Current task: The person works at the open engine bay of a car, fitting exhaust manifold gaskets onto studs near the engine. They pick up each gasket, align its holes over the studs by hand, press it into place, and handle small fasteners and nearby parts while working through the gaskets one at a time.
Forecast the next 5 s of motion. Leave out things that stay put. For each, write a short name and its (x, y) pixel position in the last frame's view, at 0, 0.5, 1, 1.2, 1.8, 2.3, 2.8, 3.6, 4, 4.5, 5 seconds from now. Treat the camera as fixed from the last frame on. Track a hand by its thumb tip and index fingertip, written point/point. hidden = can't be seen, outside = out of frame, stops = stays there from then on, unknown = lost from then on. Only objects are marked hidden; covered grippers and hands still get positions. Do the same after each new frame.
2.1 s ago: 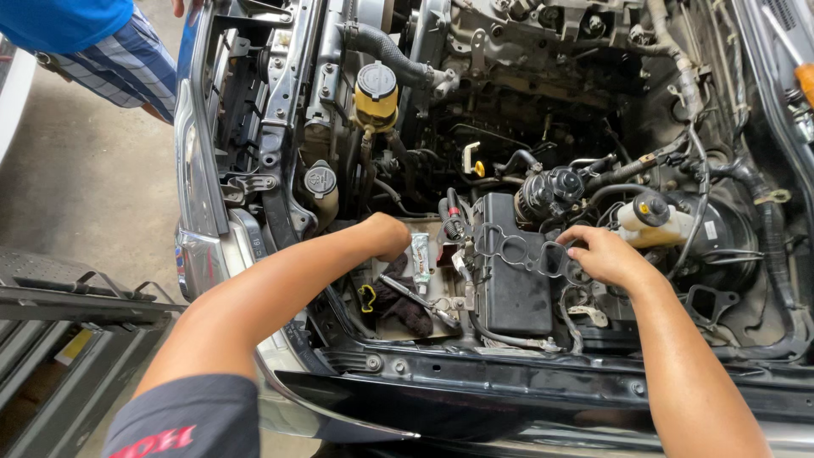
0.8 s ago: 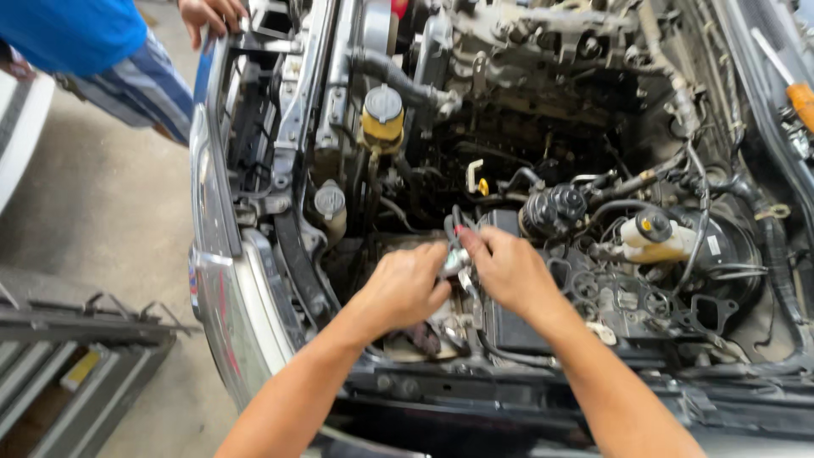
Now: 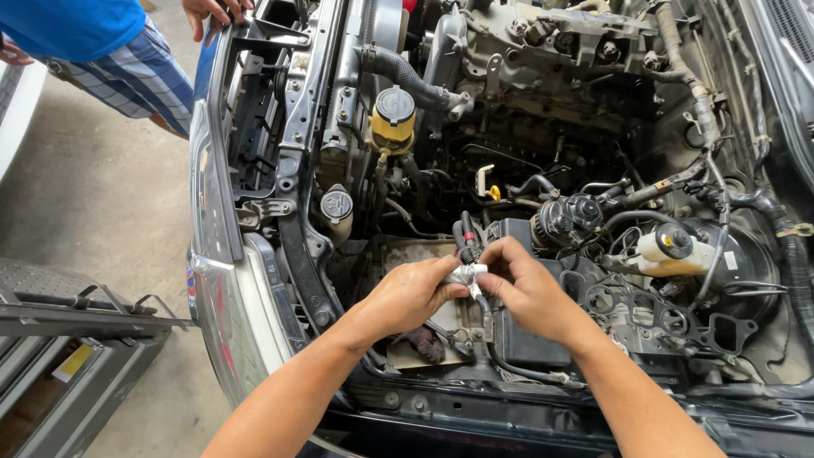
silver sealant tube: (458, 274) (429, 246) (410, 238) (417, 244) (438, 260) (440, 257) (444, 265) (440, 268) (435, 270) stops
small white tube cap: (482, 270) (462, 256) hidden hidden hidden hidden hidden hidden hidden hidden hidden
left hand: (466, 290)/(459, 269) (433, 240)/(426, 246) (404, 216)/(401, 241) (411, 221)/(406, 244) (428, 229)/(430, 263) (432, 230)/(428, 264) (437, 235)/(431, 270) (433, 242)/(424, 270) (427, 244)/(413, 270) (420, 242)/(417, 266) (420, 243)/(409, 275)
right hand: (481, 276)/(484, 264) (458, 256)/(459, 249) (369, 252)/(363, 241) (386, 258)/(382, 250) (461, 282)/(444, 250) (463, 280)/(455, 251) (467, 271)/(463, 258) (457, 279)/(461, 263) (453, 285)/(456, 274) (450, 287)/(459, 268) (447, 287)/(448, 263)

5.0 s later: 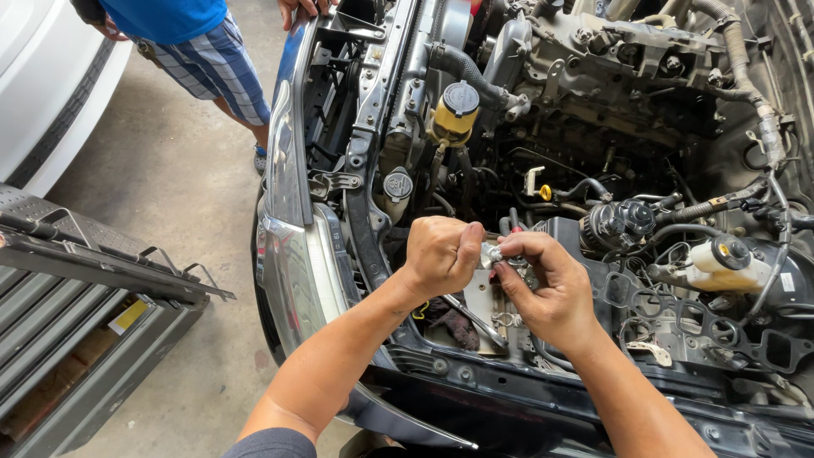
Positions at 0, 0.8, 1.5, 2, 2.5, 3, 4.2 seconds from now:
silver sealant tube: (485, 253) (489, 246) (489, 250) (489, 250) (488, 246) (485, 233) (487, 231)
left hand: (480, 223)/(463, 255) (486, 224)/(477, 243) (484, 222)/(473, 254) (484, 220)/(476, 255) (480, 217)/(469, 252) (476, 210)/(466, 239) (479, 213)/(465, 238)
right hand: (499, 270)/(504, 247) (491, 272)/(504, 239) (493, 274)/(505, 244) (490, 271)/(503, 242) (510, 270)/(503, 238) (511, 272)/(498, 231) (524, 264)/(523, 233)

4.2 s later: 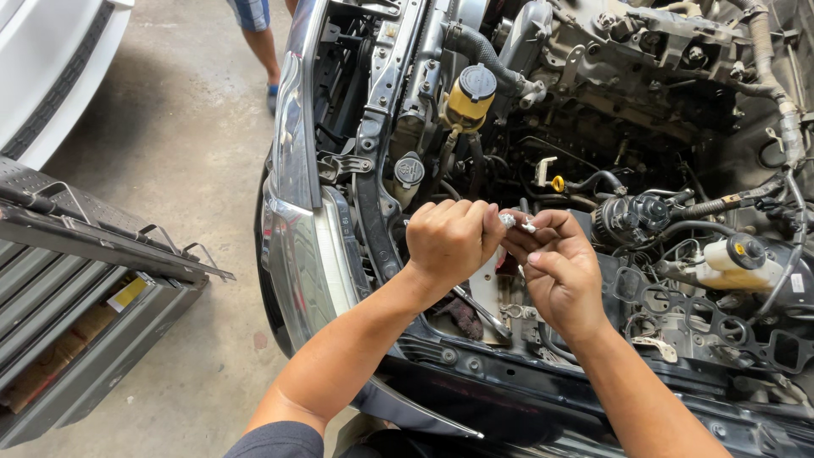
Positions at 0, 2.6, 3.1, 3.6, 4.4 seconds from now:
silver sealant tube: (501, 221) hidden hidden (572, 242) (525, 223)
left hand: (495, 202)/(478, 227) (505, 367)/(513, 350) (555, 317)/(567, 287) (565, 266)/(575, 230) (526, 197)/(515, 223)
right hand: (536, 257)/(537, 225) outside outside (725, 377)/(717, 376) (586, 235)/(596, 249)

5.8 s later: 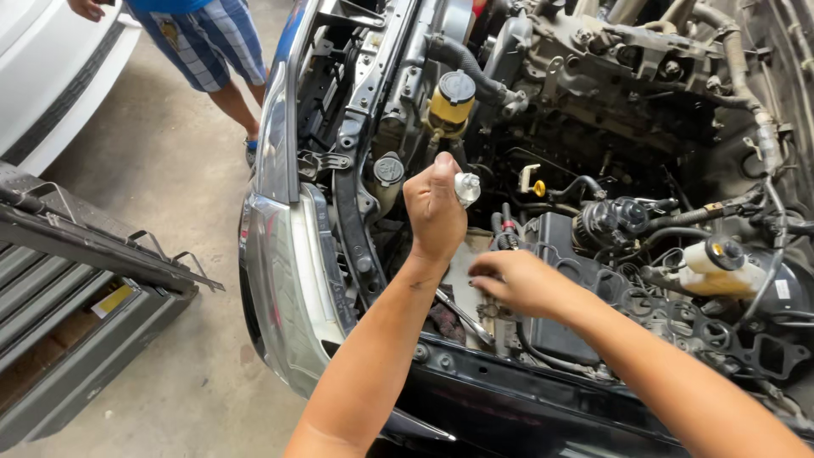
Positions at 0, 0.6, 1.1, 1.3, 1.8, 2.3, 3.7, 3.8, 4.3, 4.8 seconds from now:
silver sealant tube: (464, 188) (454, 188) (457, 186) (457, 182) (503, 216) (507, 230) (512, 232) (512, 233) (510, 231) (477, 203)
left hand: (440, 158)/(458, 191) (431, 160)/(450, 200) (433, 159)/(452, 196) (436, 154)/(453, 194) (487, 180)/(485, 221) (494, 188)/(489, 234) (502, 186)/(501, 227) (501, 185)/(500, 226) (500, 184)/(499, 226) (467, 178)/(468, 208)
right hand: (478, 285)/(469, 273) (410, 287)/(400, 283) (406, 279)/(400, 275) (434, 276)/(426, 272) (539, 255)/(542, 227) (553, 252)/(561, 244) (535, 277)/(525, 220) (535, 277)/(525, 219) (536, 279)/(525, 218) (542, 267)/(528, 219)

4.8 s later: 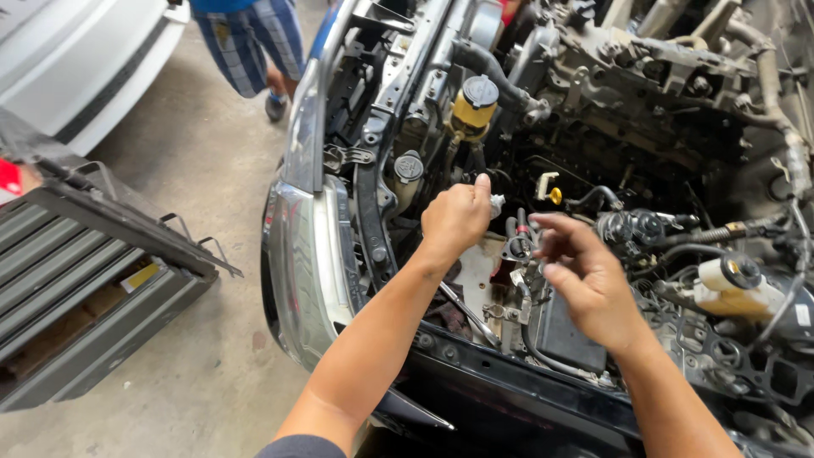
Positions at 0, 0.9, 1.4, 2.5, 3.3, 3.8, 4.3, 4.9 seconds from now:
long metal manifold gasket: (661, 318) (661, 318) (661, 318) (621, 300) (556, 165) (527, 142) (600, 162) (540, 176)
silver sealant tube: (492, 205) (472, 286) (472, 285) (473, 297) stops
left hand: (485, 180)/(483, 210) (467, 298)/(459, 286) (459, 296)/(453, 287) (595, 302)/(608, 288) (518, 182)/(529, 154) (510, 179)/(524, 167) (549, 210)/(555, 200) (542, 192)/(573, 175)
right hand: (552, 271)/(541, 222) (720, 218)/(747, 167) outside outside outside (711, 210)/(725, 208) (641, 217)/(651, 211) (701, 202)/(645, 214)

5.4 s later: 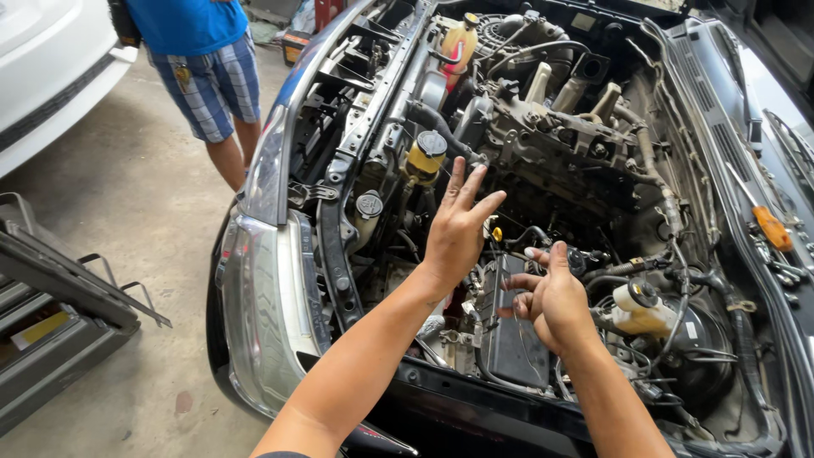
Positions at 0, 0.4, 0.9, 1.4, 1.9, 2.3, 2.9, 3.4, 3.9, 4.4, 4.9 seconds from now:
long metal manifold gasket: (483, 232) (488, 229) (491, 234) (519, 222) (505, 269) (500, 262) (497, 256) (487, 238) stops
left hand: (475, 214)/(500, 192) (488, 216)/(513, 199) (480, 227)/(447, 194) (501, 251)/(526, 237) (506, 262)/(523, 274) (492, 246)/(520, 263) (481, 251)/(512, 256) (468, 235)/(496, 228) (470, 231)/(504, 227) stops
right hand: (564, 244)/(527, 254) (552, 236)/(515, 248) (535, 219)/(546, 197) (544, 205)/(562, 183) (527, 361)/(508, 318) (514, 349)/(491, 304) (524, 357)/(498, 310) (534, 353)/(511, 304) (517, 368)/(493, 310) (507, 379)/(481, 322) (498, 366)/(477, 309)

